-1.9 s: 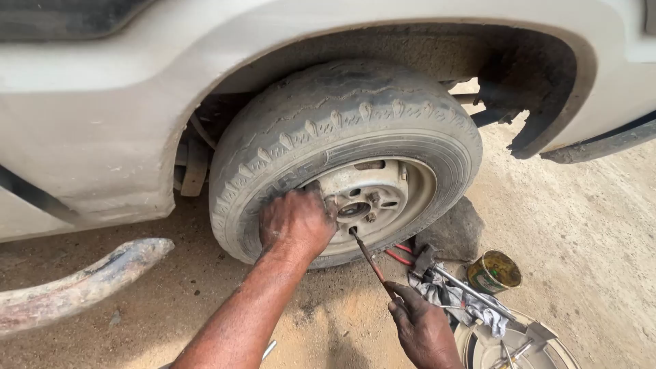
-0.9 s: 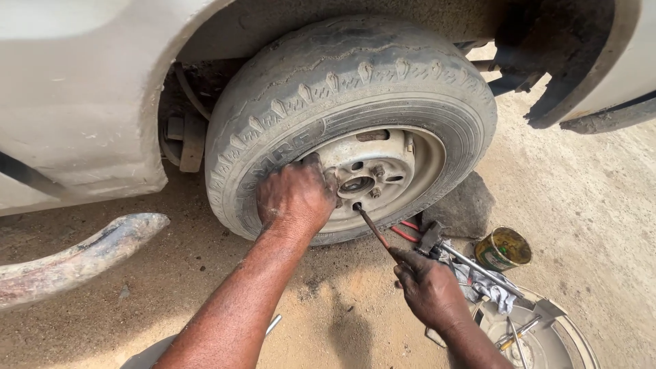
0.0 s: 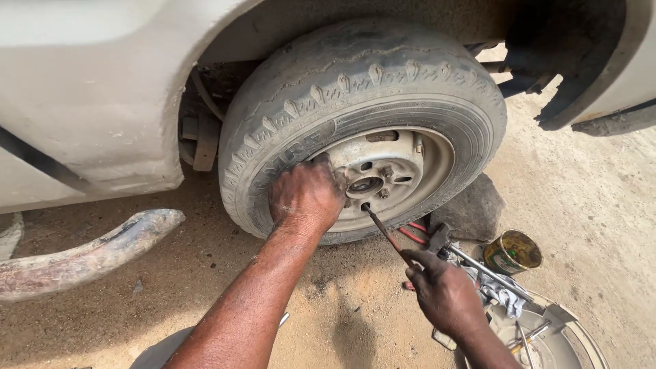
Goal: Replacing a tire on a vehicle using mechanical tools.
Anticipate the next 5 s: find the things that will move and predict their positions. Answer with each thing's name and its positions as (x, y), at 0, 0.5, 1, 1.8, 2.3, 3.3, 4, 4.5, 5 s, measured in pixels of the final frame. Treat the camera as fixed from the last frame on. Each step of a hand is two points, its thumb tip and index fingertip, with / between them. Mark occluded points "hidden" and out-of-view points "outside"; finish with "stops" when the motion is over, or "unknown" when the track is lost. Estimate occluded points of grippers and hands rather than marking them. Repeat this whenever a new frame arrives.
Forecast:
left hand: (338, 177)/(322, 192) (343, 180)/(325, 192) (339, 180)/(323, 193) (338, 179)/(321, 188) (343, 181)/(326, 193) (334, 186)/(322, 198) (342, 190)/(327, 201) (337, 192)/(321, 201) (337, 185)/(322, 200)

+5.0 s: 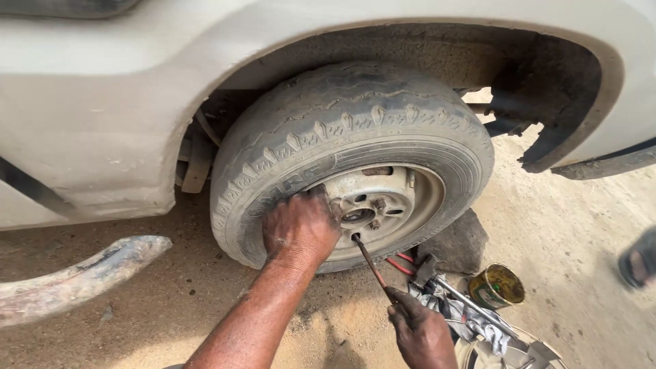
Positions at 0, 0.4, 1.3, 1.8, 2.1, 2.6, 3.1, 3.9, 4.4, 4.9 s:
long screwdriver with reddish shaft: (382, 283) (381, 289) (387, 276) (383, 282) (382, 287) (387, 278) (385, 277) (389, 289) (382, 280) (390, 270)
right hand: (390, 308)/(391, 289) (386, 314)/(391, 298) (398, 291)/(396, 279) (389, 303)/(388, 285) (392, 315)/(390, 292) (399, 300)/(398, 284) (395, 296)/(391, 283) (397, 310)/(398, 292) (394, 301)/(392, 287) (399, 285)/(396, 271)

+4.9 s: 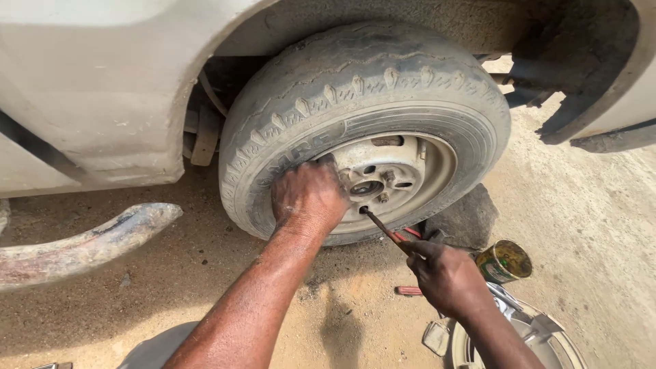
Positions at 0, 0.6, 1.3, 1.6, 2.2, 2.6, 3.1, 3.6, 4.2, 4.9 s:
long screwdriver with reddish shaft: (400, 244) (398, 248) (395, 240) (390, 258) (392, 261) (398, 245) (391, 257) (395, 257) stops
left hand: (337, 192)/(325, 198) (345, 188)/(329, 196) (336, 182)/(323, 191) (341, 184)/(330, 201) (346, 189)/(335, 199) (345, 181)/(333, 192) (350, 180)/(334, 186) (351, 182)/(334, 178) (349, 183)/(333, 189) (349, 181)/(336, 179)
right hand: (408, 258)/(406, 245) (409, 264)/(403, 251) (406, 259)/(402, 247) (399, 281)/(398, 263) (398, 282)/(399, 268) (410, 266)/(408, 250) (396, 279)/(397, 263) (404, 281)/(405, 265) stops

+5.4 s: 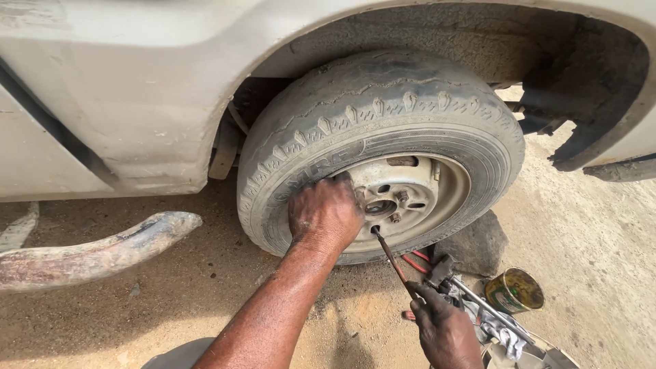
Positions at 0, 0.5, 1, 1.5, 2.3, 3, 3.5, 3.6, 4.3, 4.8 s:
long screwdriver with reddish shaft: (402, 279) (409, 269) (410, 262) (406, 268) (408, 272) (406, 273) (410, 258) (408, 269) (405, 278) (413, 265)
right hand: (412, 301)/(411, 282) (423, 294)/(419, 278) (418, 281)/(418, 269) (416, 286)/(414, 271) (421, 298)/(421, 280) (418, 301)/(417, 282) (427, 279)/(425, 274) (426, 297)/(423, 277) (416, 305)/(416, 282) (422, 283)/(419, 269)

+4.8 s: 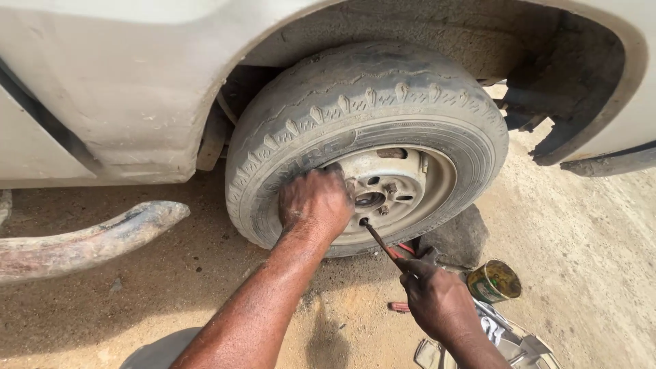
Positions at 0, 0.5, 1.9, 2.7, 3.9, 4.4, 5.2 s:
long screwdriver with reddish shaft: (395, 259) (384, 269) (394, 255) (390, 265) (391, 257) (387, 266) (392, 259)
right hand: (403, 277)/(400, 263) (390, 294)/(392, 276) (408, 267)/(404, 266) (400, 293)/(400, 268) (403, 275)/(398, 261) (398, 292)/(398, 276) (407, 283)/(405, 271)

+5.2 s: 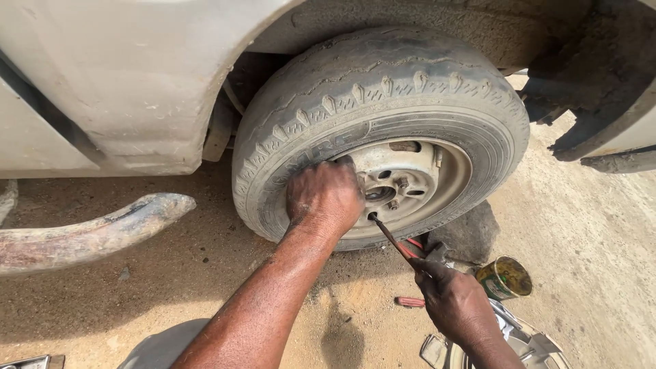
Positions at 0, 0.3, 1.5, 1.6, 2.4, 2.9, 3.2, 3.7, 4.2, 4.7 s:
long screwdriver with reddish shaft: (404, 253) (400, 270) (399, 263) (396, 267) (393, 265) (399, 267) (400, 251) (398, 258) (397, 261) (397, 265)
right hand: (419, 278)/(417, 266) (408, 294)/(409, 276) (407, 290)/(408, 268) (404, 293)/(404, 274) (402, 290)/(402, 274) (408, 295)/(408, 276) (412, 274)/(413, 263) (411, 284)/(411, 269) (406, 289)/(408, 273) (406, 292)/(405, 275)

